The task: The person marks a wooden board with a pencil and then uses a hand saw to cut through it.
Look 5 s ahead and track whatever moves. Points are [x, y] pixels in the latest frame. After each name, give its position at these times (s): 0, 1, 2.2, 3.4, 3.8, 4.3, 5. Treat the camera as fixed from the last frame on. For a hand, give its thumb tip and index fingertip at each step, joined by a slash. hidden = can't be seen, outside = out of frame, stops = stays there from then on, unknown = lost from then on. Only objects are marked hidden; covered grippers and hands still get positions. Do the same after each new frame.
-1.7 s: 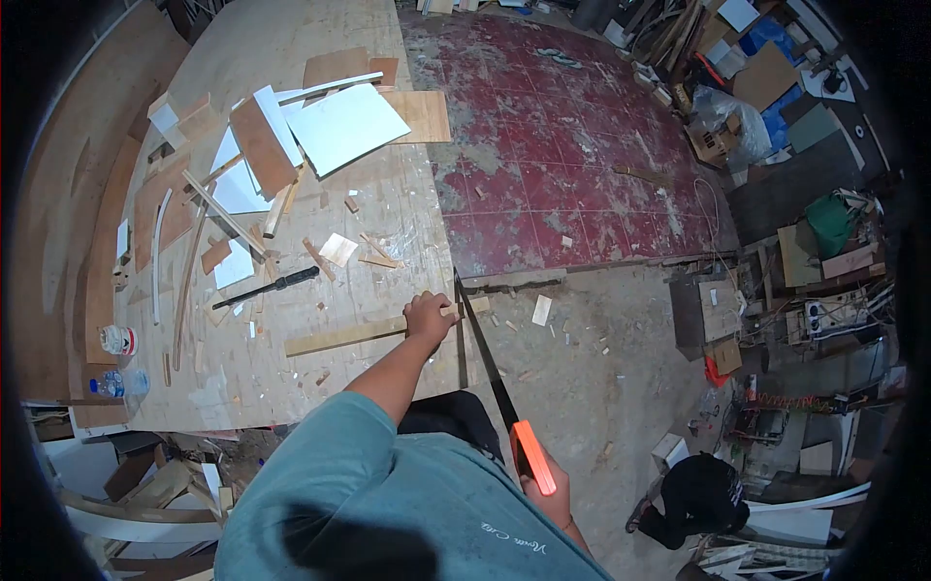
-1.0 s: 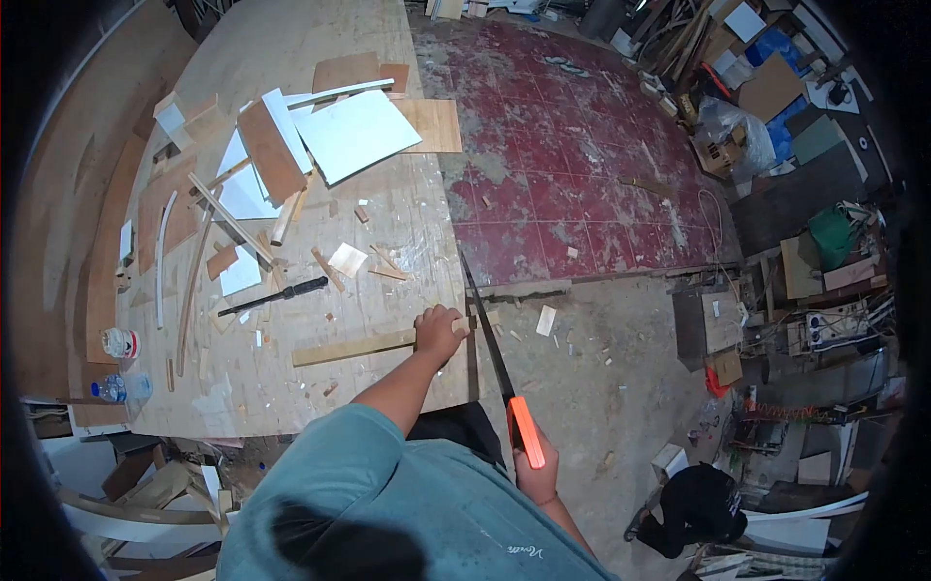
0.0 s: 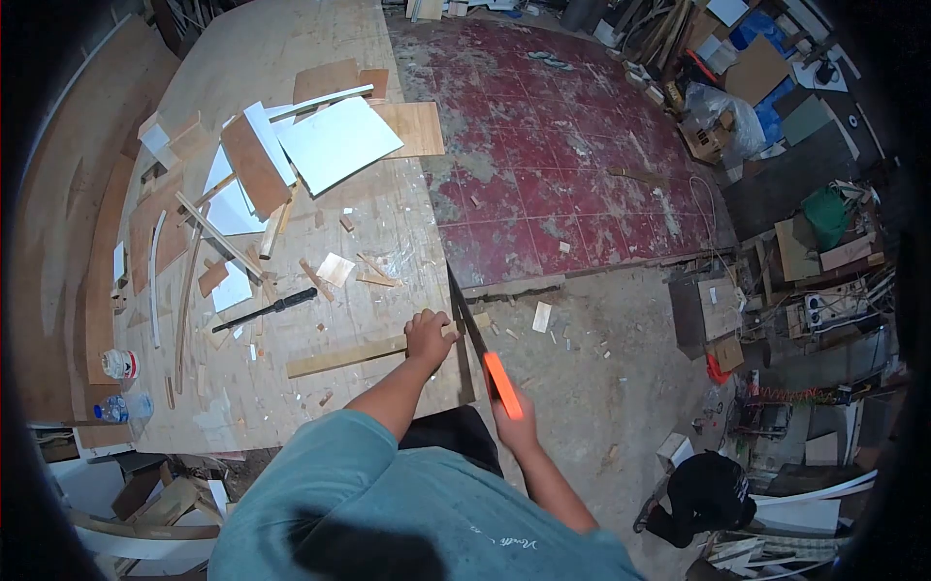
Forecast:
hand saw with orange handle: [479, 344] [468, 322] [486, 363] [501, 404] [464, 317] [490, 376] [501, 334]
right hand: [499, 405]/[499, 377] [485, 374]/[485, 360] [510, 422]/[509, 411] [542, 482]/[541, 448] [478, 353]/[476, 339] [508, 436]/[507, 409] [521, 401]/[527, 368]

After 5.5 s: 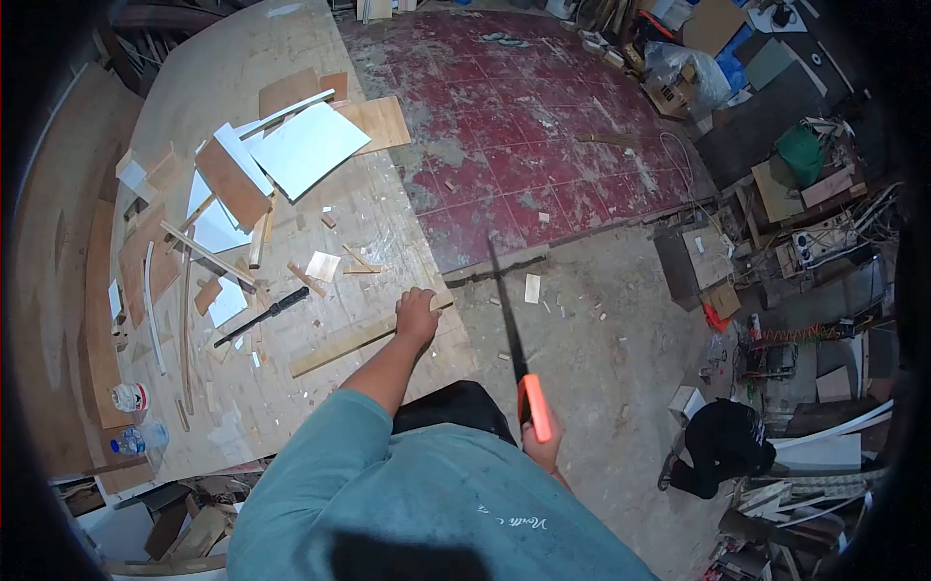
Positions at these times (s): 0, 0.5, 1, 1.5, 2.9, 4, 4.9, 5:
hand saw with orange handle: [515, 346] [459, 341] [441, 336] [453, 321] [352, 278] stops
long narrow wooden board: [371, 333] [343, 353] [342, 354] [341, 352] [329, 358] [330, 356] [253, 381] [244, 384]
left hand: [439, 313]/[433, 296] [411, 333]/[400, 314] [409, 334]/[402, 316] [410, 334]/[401, 316] [331, 371]/[319, 345] [340, 366]/[317, 340] [235, 416]/[220, 396] [220, 418]/[205, 400]
right hand: [531, 426]/[534, 397] [496, 425]/[498, 393] [484, 413]/[481, 382] [506, 401]/[501, 395] [359, 338]/[351, 314] [345, 363]/[327, 339] [293, 353]/[290, 334] [296, 356]/[295, 334]

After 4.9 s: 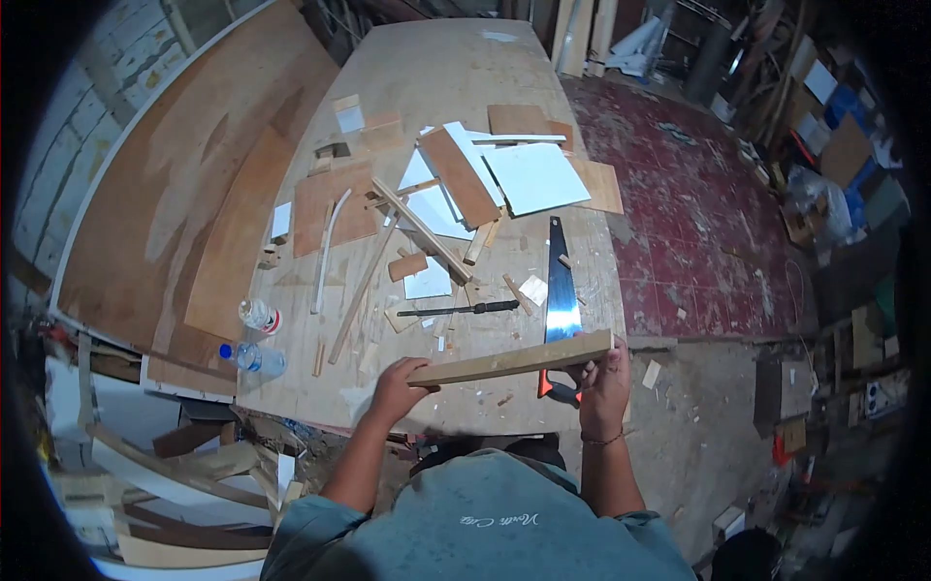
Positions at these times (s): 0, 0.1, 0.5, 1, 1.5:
long narrow wooden board: [512, 362] [495, 361] [493, 362] [486, 323] [476, 342]
left hand: [434, 386]/[427, 362] [413, 382]/[406, 359] [395, 393]/[394, 378] [375, 339]/[364, 316] [374, 355]/[350, 332]
right hand: [615, 349]/[595, 335] [605, 352]/[591, 336] [580, 352]/[586, 329] [609, 315]/[614, 311] [598, 332]/[602, 324]

